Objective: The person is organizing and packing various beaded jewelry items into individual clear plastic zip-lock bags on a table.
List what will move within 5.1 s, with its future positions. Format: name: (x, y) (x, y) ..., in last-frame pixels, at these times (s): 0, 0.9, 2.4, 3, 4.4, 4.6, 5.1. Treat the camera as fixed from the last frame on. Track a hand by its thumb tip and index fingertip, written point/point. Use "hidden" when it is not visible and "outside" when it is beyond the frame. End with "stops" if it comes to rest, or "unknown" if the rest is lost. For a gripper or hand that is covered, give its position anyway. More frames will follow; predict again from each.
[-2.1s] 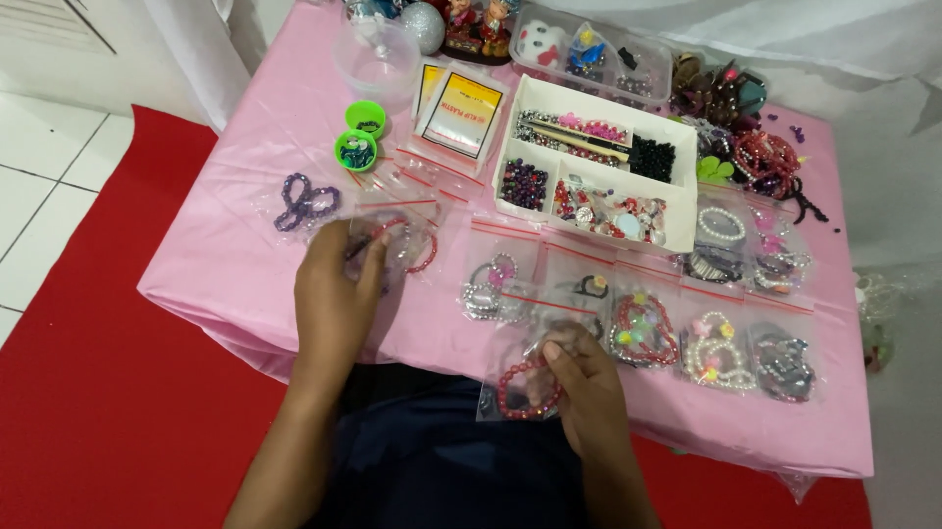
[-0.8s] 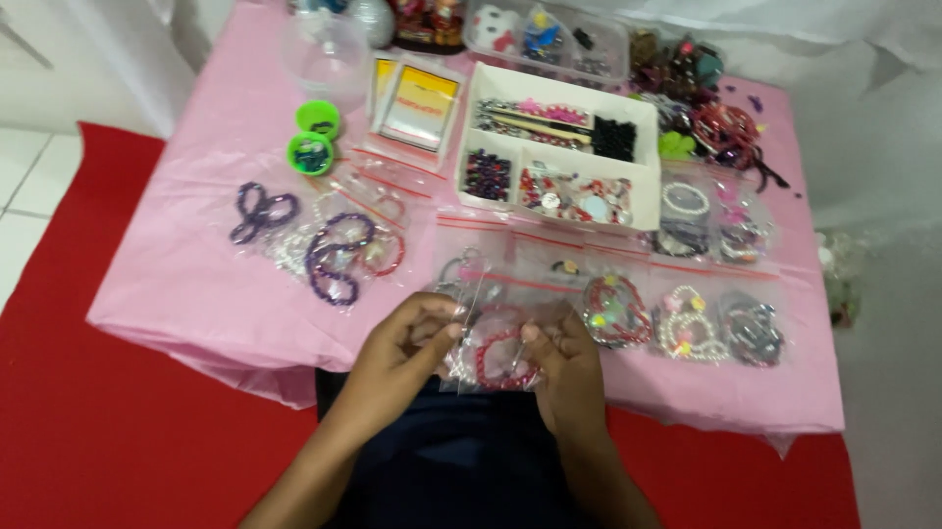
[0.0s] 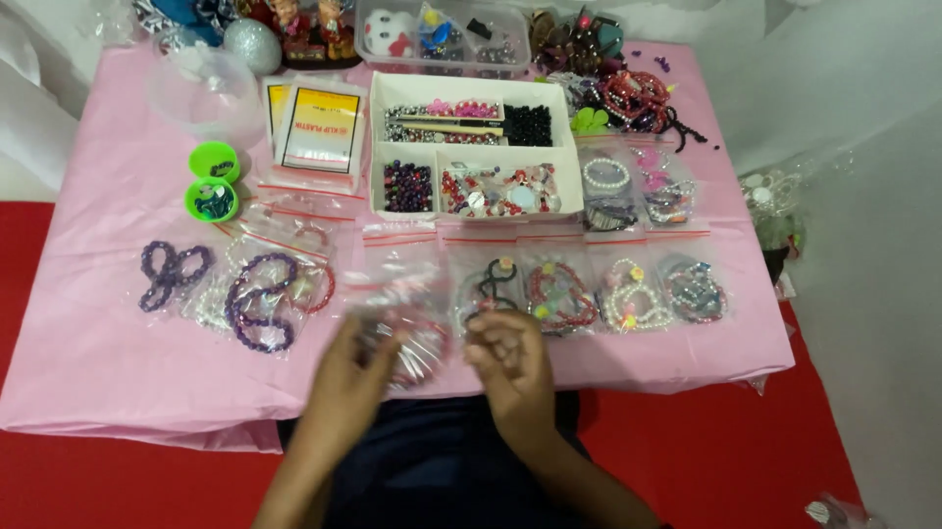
zip bag with thick red bead bracelet: (403, 326) (402, 293) (481, 302) (379, 288) (414, 350) (368, 319) (399, 300)
left hand: (402, 334)/(397, 321) (391, 300)/(368, 245) (397, 328)/(399, 281) (355, 305)/(344, 291) (384, 323)/(390, 317) (332, 287)/(334, 279) (371, 254)/(366, 252)
right hand: (472, 348)/(482, 321) (554, 330)/(548, 321) (512, 312)/(499, 303) (475, 326)/(466, 300) (456, 326)/(447, 335) (503, 302)/(488, 291) (625, 303)/(607, 300)

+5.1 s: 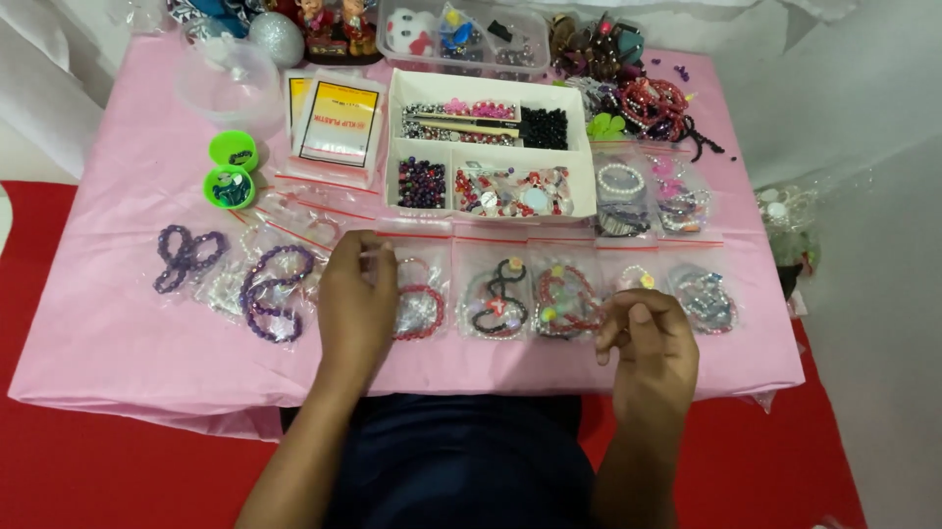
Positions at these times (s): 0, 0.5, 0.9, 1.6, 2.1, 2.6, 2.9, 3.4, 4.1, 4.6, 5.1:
zip bag with purple bead necklace: (278, 285) (278, 285) (278, 285) (278, 285) (279, 276) (255, 274) (252, 283) (260, 302) (448, 365) (439, 355) (442, 421)
left hand: (389, 248)/(384, 246) (389, 252)/(376, 246) (392, 242)/(369, 223) (403, 297)/(385, 260) (295, 292)/(234, 249) (257, 278)/(216, 258) (259, 268)/(236, 290) (266, 295)/(247, 312) (443, 362)/(415, 314) (461, 403)/(462, 399) (433, 412)/(404, 434)
right hand: (641, 308)/(623, 305) (616, 312)/(595, 309) (606, 316)/(585, 313) (571, 330)/(549, 333) (533, 347)/(512, 354) (524, 349)/(502, 354) (517, 349)/(498, 356) (505, 350)/(486, 353) (499, 366)/(508, 368) (458, 407)/(478, 417) (444, 414)/(449, 421)

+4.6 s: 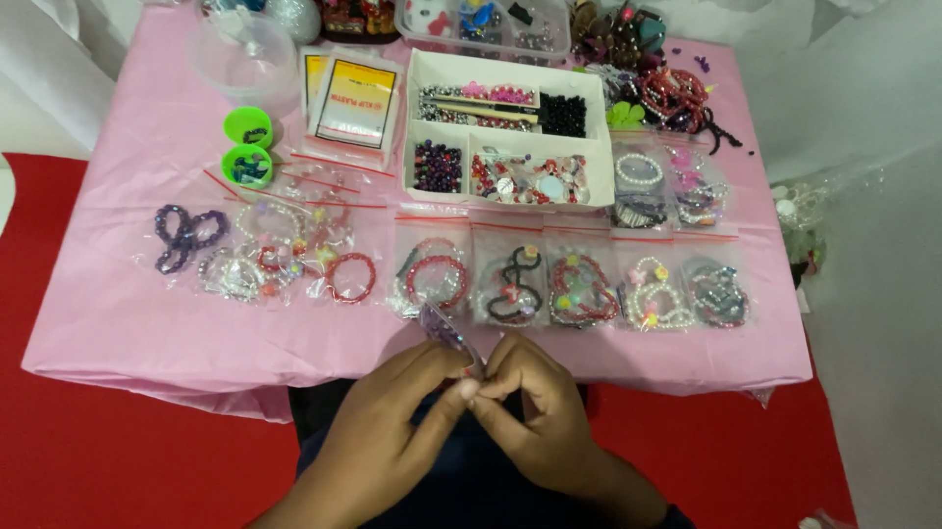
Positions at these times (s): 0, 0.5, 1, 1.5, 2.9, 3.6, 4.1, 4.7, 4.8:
zip bag with purple bead necklace: (450, 338) (450, 404) (449, 421) (453, 401) (404, 328) (317, 278) (317, 268) (322, 280) (322, 280)
left hand: (472, 386)/(472, 382) (442, 395)/(412, 416) (444, 390)/(421, 404) (438, 364)/(442, 357) (356, 303)/(361, 301) (250, 222)/(245, 217) (332, 240)/(303, 205) (450, 301)/(465, 268) (450, 289)/(461, 248)
right hand: (468, 391)/(488, 401) (453, 397)/(458, 405) (454, 389)/(455, 402) (462, 369)/(460, 375) (497, 340)/(497, 347) (518, 260)/(521, 261) (500, 302)/(501, 300) (538, 289)/(532, 282) (497, 330)/(475, 317)

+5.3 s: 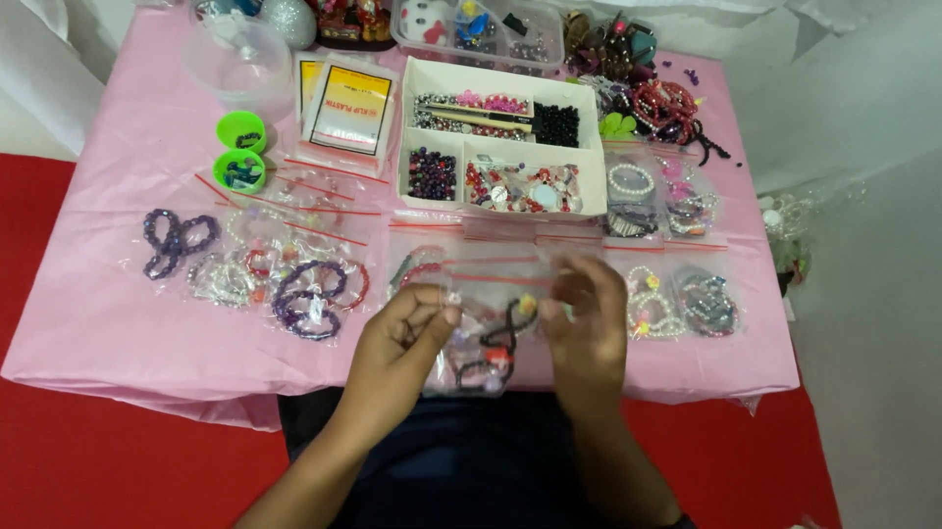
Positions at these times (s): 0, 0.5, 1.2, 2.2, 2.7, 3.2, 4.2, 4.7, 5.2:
zip bag with black bead necklace and charms: (490, 326) (497, 342) (494, 377) (471, 355) (479, 351) (504, 369) (509, 393) (494, 375) (518, 286)
zip bag with thin red bead bracelet: hidden hidden hidden hidden hidden (441, 352) (452, 359) (457, 362) (339, 317)
left hand: (455, 315)/(460, 309) (464, 318)/(461, 321) (482, 353)/(477, 356) (447, 329)/(450, 329) (445, 315)/(429, 316) (405, 325)/(443, 319) (493, 374)/(490, 365) (445, 362)/(443, 354) (286, 325)/(297, 298)
right hand: (545, 303)/(572, 263) (521, 314)/(521, 308) (499, 356)/(499, 348) (505, 363)/(507, 370) (520, 322)/(516, 313) (549, 319)/(540, 310) (513, 387)/(508, 376) (518, 373)/(514, 363) (548, 249)/(544, 257)

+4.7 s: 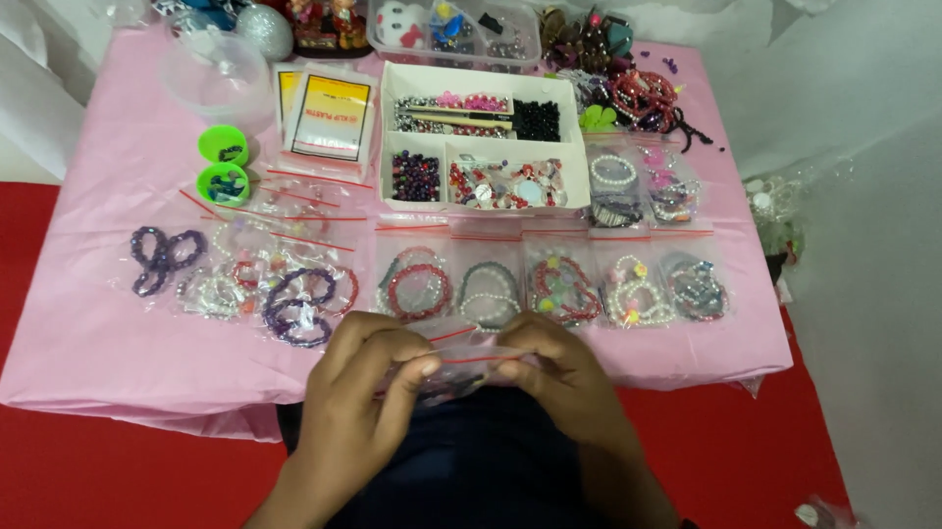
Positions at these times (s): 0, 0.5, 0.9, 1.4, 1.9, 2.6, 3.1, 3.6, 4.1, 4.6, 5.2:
zip bag with black bead necklace and charms: (474, 370) (501, 281) (493, 284) (486, 284) (487, 284) (492, 270) (464, 279) (465, 299) (479, 302) (476, 307) (521, 298)
zip bag with thin red bead bracelet: (439, 360) (310, 316) (302, 316) (312, 324) (345, 323) (364, 306) stops
left hand: (425, 360)/(423, 353) (267, 334)/(276, 307) (274, 334)/(281, 307) (288, 341)/(301, 317) (305, 301)/(311, 283) (461, 321)/(449, 285) (451, 300)/(462, 264) (487, 330)/(492, 311) (479, 319)/(474, 309) (460, 323)/(458, 316) (486, 341)/(465, 309)
right hand: (501, 367)/(496, 357) (528, 242)/(525, 250) (517, 241)/(519, 236) (488, 324)/(497, 277) (485, 322)/(487, 314) (542, 284)/(536, 281) (494, 322)/(505, 296) (501, 324)/(507, 317) (509, 329)/(518, 325) (477, 348)/(492, 295) (518, 306)/(517, 293)

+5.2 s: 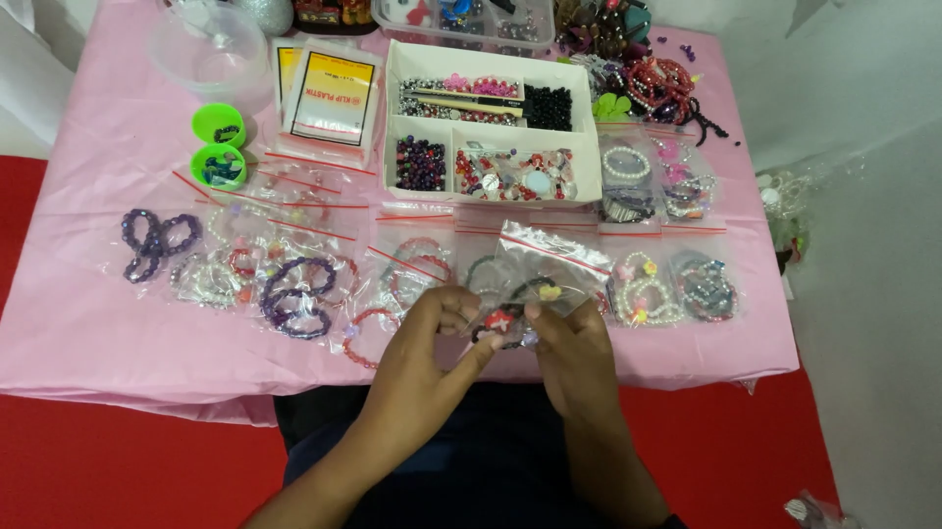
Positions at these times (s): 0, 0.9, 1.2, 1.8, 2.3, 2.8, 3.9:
zip bag with black bead necklace and charms: (533, 297) (513, 312) (499, 307) (479, 317) (473, 336) (500, 332) (485, 288)
left hand: (496, 341)/(475, 307) (489, 344)/(473, 328) (455, 319)/(448, 304) (448, 315)/(435, 306) (452, 323)/(442, 315) (471, 355)/(455, 297) (458, 354)/(415, 275)
right hand: (529, 305)/(528, 291) (509, 322)/(500, 319) (511, 334)/(502, 299) (496, 338)/(492, 328) (542, 320)/(525, 300) (560, 286)/(557, 289) (531, 302)/(513, 288)

